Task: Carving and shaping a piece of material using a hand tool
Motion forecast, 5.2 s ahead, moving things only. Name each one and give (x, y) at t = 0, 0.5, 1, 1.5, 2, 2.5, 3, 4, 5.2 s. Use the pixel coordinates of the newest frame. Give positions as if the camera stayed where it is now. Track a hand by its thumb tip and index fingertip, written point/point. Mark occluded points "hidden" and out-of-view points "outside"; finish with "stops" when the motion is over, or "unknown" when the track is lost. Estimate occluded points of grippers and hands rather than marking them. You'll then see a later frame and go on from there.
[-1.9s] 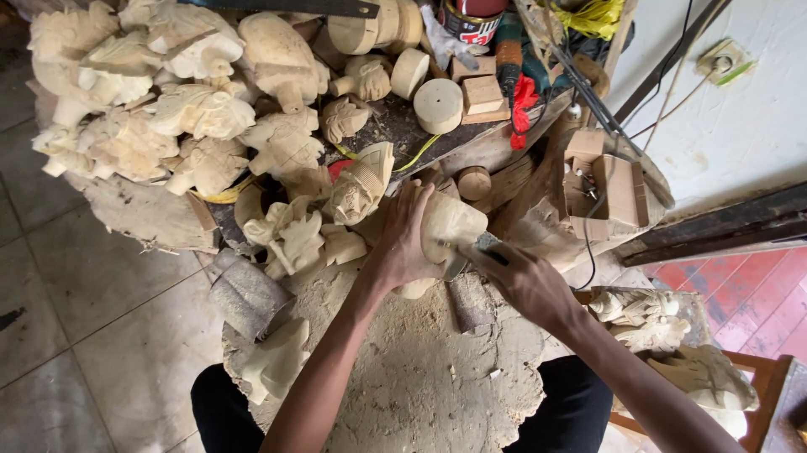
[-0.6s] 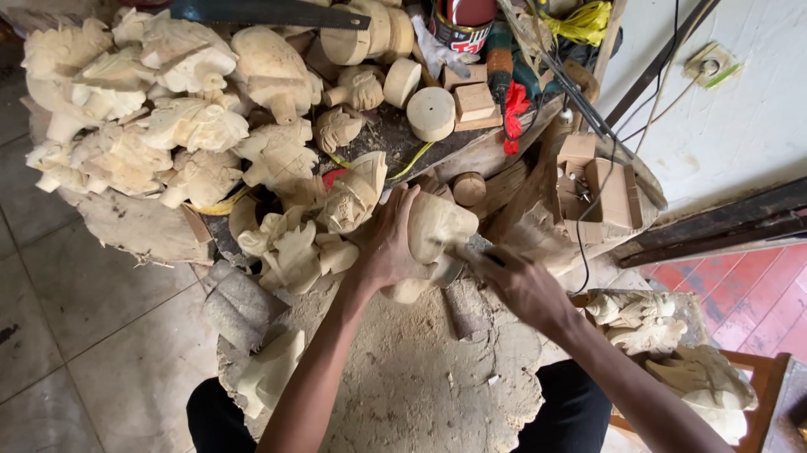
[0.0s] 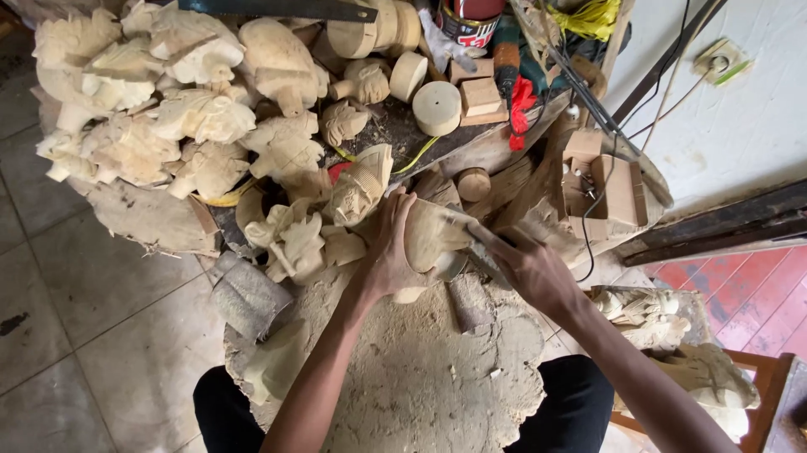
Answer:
left hand: (429, 274)/(414, 197) (432, 273)/(420, 196) (456, 265)/(426, 200) (449, 261)/(424, 202) stops
right hand: (492, 253)/(483, 245) (484, 261)/(476, 252) (479, 258)/(475, 251) (481, 257)/(477, 252) (486, 255)/(474, 245) (481, 263)/(466, 246) (481, 274)/(470, 266) (486, 255)/(477, 247) (479, 264)/(462, 252)

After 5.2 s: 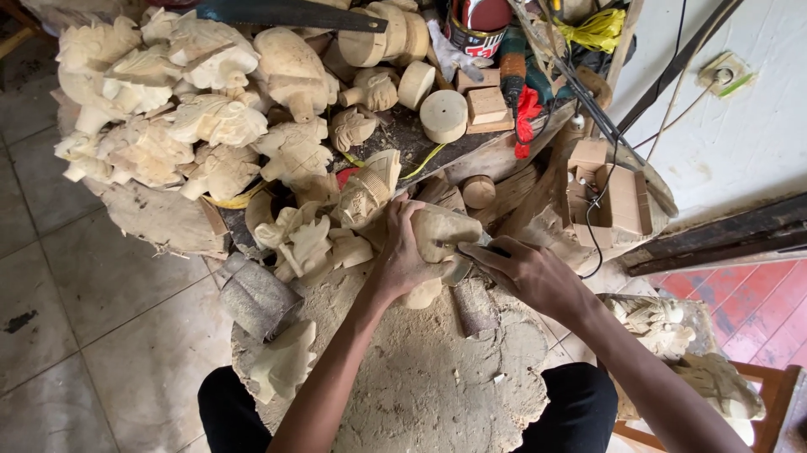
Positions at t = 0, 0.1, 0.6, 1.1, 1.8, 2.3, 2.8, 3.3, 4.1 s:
left hand: (450, 266)/(422, 202) (452, 267)/(424, 202) (450, 268)/(423, 203) (444, 265)/(430, 208) stops
right hand: (485, 266)/(468, 255) (487, 261)/(474, 250) (497, 266)/(482, 255) (500, 268)/(490, 258) (502, 258)/(494, 252) (496, 260)/(486, 252) (499, 264)/(490, 256) (502, 265)/(493, 257) (500, 256)/(494, 250)

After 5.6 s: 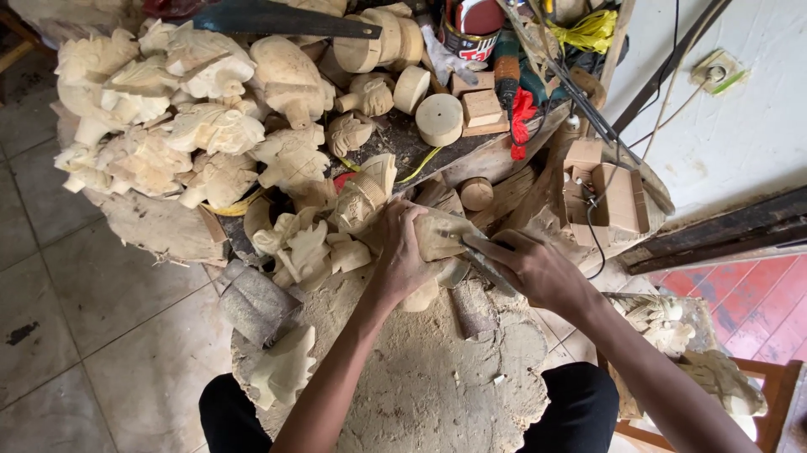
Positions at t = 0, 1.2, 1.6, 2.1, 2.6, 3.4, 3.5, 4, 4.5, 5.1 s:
right hand: (492, 262)/(481, 253) (479, 268)/(470, 255) (482, 275)/(472, 267) (489, 265)/(483, 256) (495, 270)/(489, 266) (499, 266)/(495, 261) (495, 266)/(489, 260) (488, 272)/(478, 263) (484, 269)/(466, 254) (487, 263)/(471, 247)

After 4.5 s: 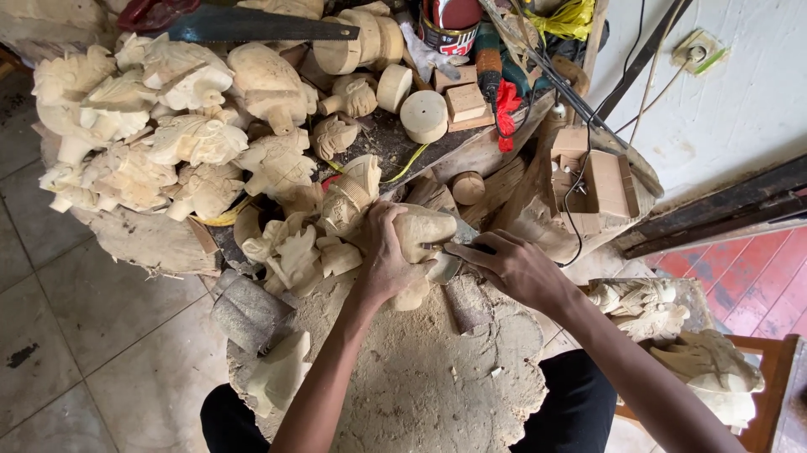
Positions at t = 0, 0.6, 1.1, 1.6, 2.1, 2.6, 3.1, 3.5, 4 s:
right hand: (471, 264)/(452, 250) (474, 257)/(457, 243) (484, 258)/(471, 251) (489, 256)/(475, 248) (488, 257)/(475, 250) (488, 246)/(479, 240) (474, 250)/(466, 243) (477, 251)/(471, 245) (478, 248)/(470, 238)

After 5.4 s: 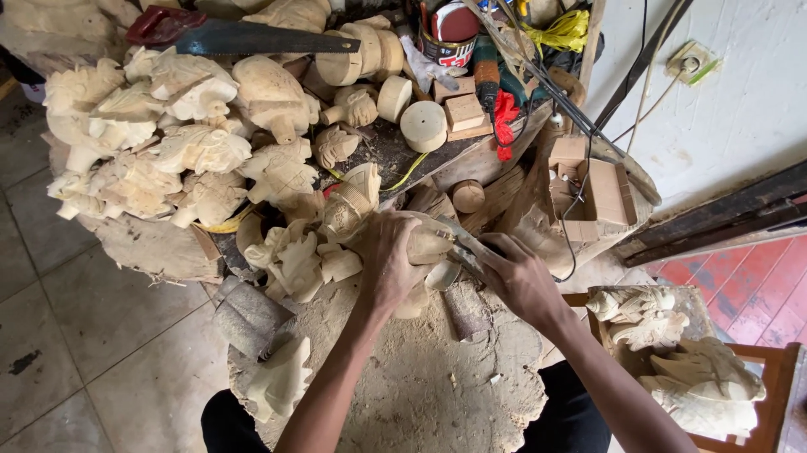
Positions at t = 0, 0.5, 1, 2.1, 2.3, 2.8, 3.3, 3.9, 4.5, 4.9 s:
left hand: (436, 264)/(422, 222) (441, 263)/(423, 217) (433, 246)/(409, 215) (422, 271)/(421, 229) (421, 270)/(419, 222) (430, 265)/(408, 215) (435, 267)/(422, 219) (442, 276)/(428, 223) (438, 277)/(424, 217) (430, 276)/(419, 216)
right hand: (482, 267)/(472, 258) (478, 266)/(466, 256) (465, 261)/(454, 253) (472, 278)/(452, 262) (467, 276)/(454, 263) (472, 261)/(457, 252) (478, 260)/(467, 253) (470, 269)/(459, 260) (480, 276)/(471, 270) (478, 279)/(470, 270)

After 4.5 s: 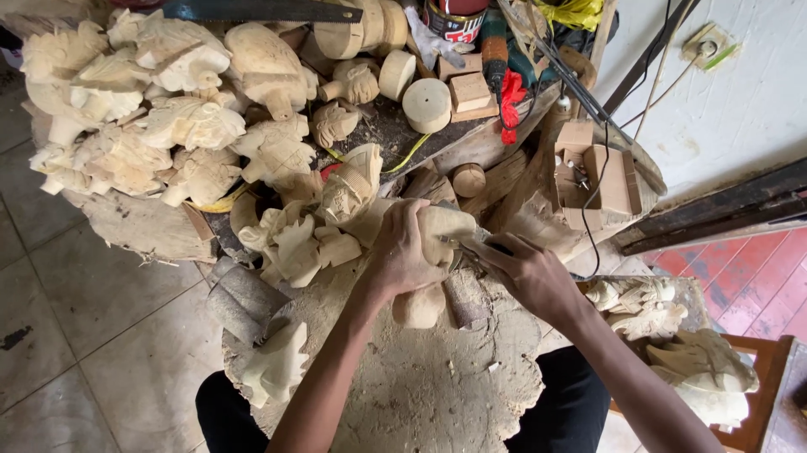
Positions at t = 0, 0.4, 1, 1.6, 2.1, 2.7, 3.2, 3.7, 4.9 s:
left hand: (441, 265)/(428, 203) (432, 265)/(423, 202) (428, 266)/(421, 202) (426, 268)/(419, 201) (422, 267)/(414, 200) (416, 268)/(407, 203) (409, 268)/(403, 203) (413, 267)/(404, 201) (429, 263)/(409, 199)

